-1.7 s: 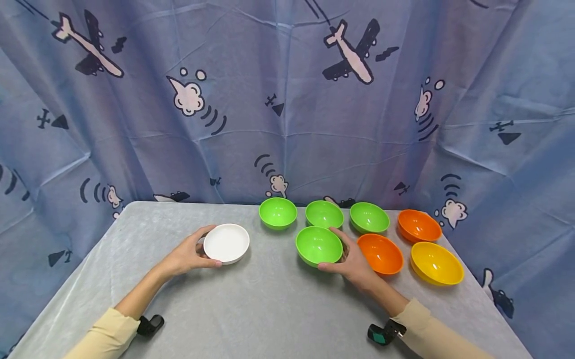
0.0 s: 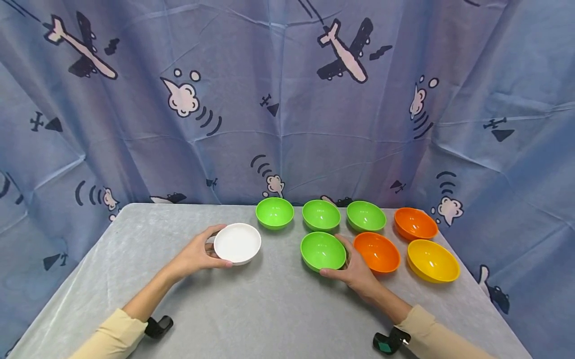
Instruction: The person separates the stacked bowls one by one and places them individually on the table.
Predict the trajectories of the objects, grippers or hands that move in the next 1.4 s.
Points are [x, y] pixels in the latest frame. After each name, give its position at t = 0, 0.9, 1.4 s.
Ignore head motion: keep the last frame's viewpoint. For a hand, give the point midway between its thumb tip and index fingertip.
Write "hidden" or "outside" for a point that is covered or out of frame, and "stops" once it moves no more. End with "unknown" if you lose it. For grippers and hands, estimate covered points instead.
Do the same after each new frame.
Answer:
white bowl: [237, 244] [268, 249] [273, 251]
left hand: [239, 244] [270, 249] [276, 251]

